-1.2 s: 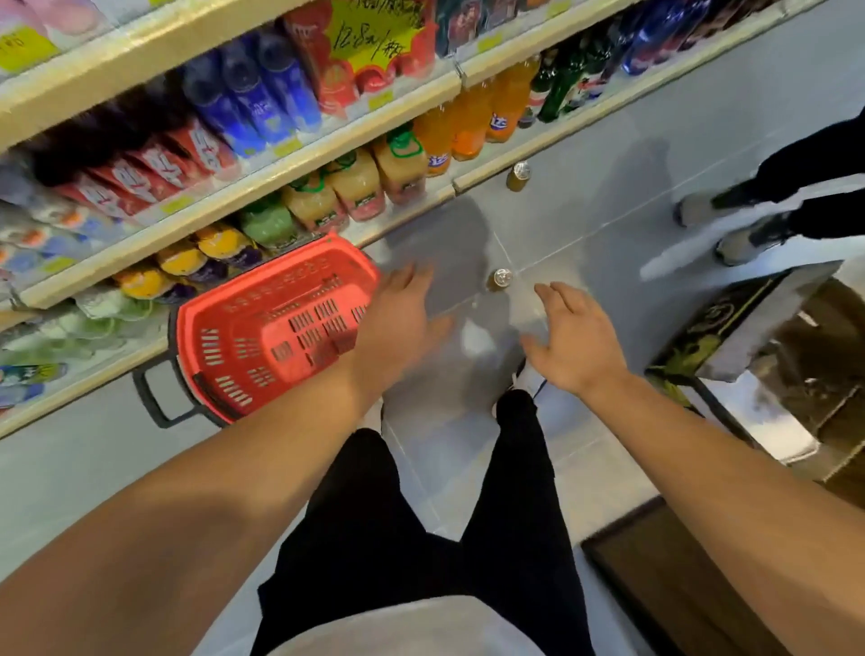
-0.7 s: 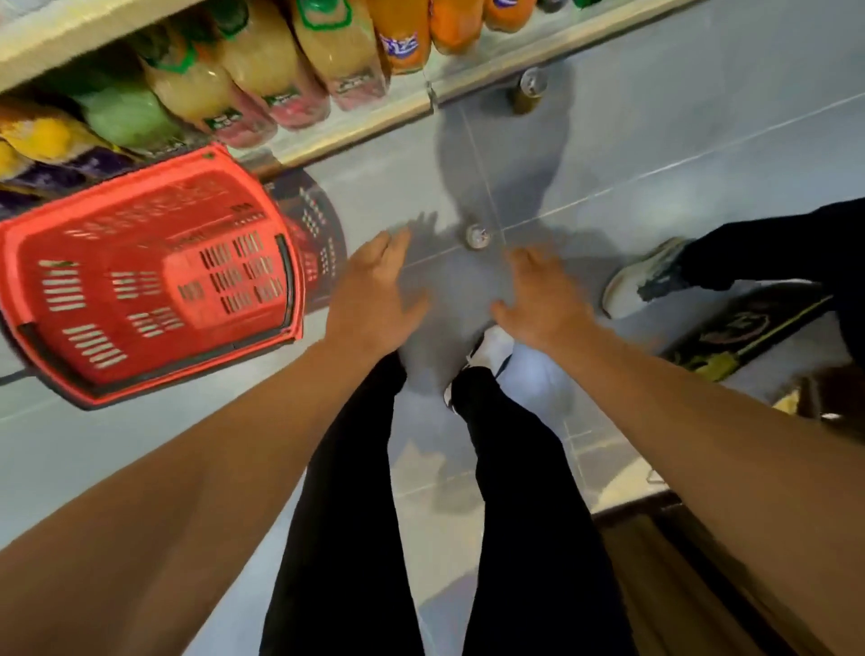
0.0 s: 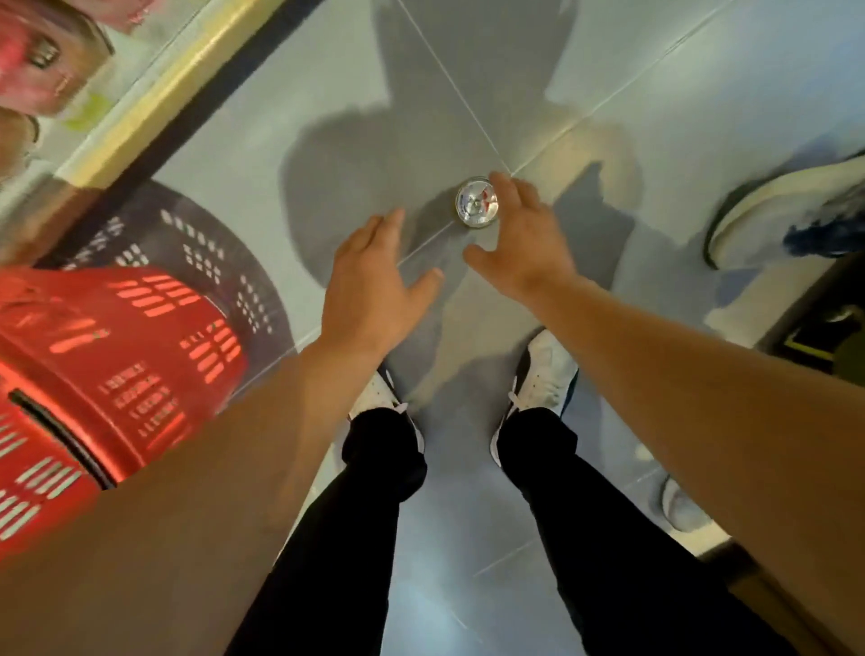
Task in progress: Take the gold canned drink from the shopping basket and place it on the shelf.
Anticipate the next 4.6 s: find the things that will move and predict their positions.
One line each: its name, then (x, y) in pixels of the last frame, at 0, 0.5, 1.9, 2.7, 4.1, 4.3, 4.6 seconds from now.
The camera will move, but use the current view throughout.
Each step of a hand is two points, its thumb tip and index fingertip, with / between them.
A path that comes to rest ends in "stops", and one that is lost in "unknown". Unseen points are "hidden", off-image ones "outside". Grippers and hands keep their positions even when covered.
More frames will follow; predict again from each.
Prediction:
gold Red Bull can: (476, 203) (473, 193) outside hidden hidden hidden hidden
left hand: (431, 269)/(391, 208) (414, 230)/(382, 172) outside unknown
right hand: (470, 245)/(495, 173) (466, 218)/(484, 157) outside unknown

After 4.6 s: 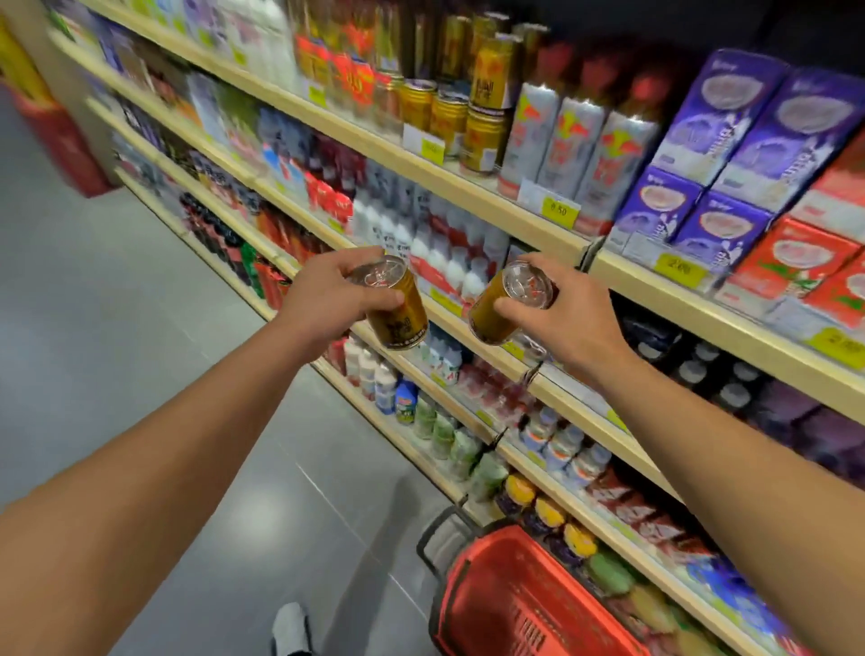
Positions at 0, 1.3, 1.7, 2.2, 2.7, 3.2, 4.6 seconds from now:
gold Red Bull can: (510, 300) (412, 37) (418, 49) (417, 50) (415, 48) (413, 47) (409, 64)
gold Red Bull can: (393, 302) (326, 80) (337, 72) (338, 75) (338, 74) (333, 73) (451, 54)
left hand: (405, 296)/(385, 253) (334, 68)/(334, 47) (346, 59)/(348, 39) (341, 58)/(356, 42) (339, 55)/(357, 41) (335, 54)/(354, 40) (462, 39)/(467, 28)
right hand: (495, 299)/(516, 260) (400, 4)/outside (399, 13)/(438, 14) (414, 13)/outside (411, 9)/outside (409, 13)/outside (481, 74)/(510, 37)

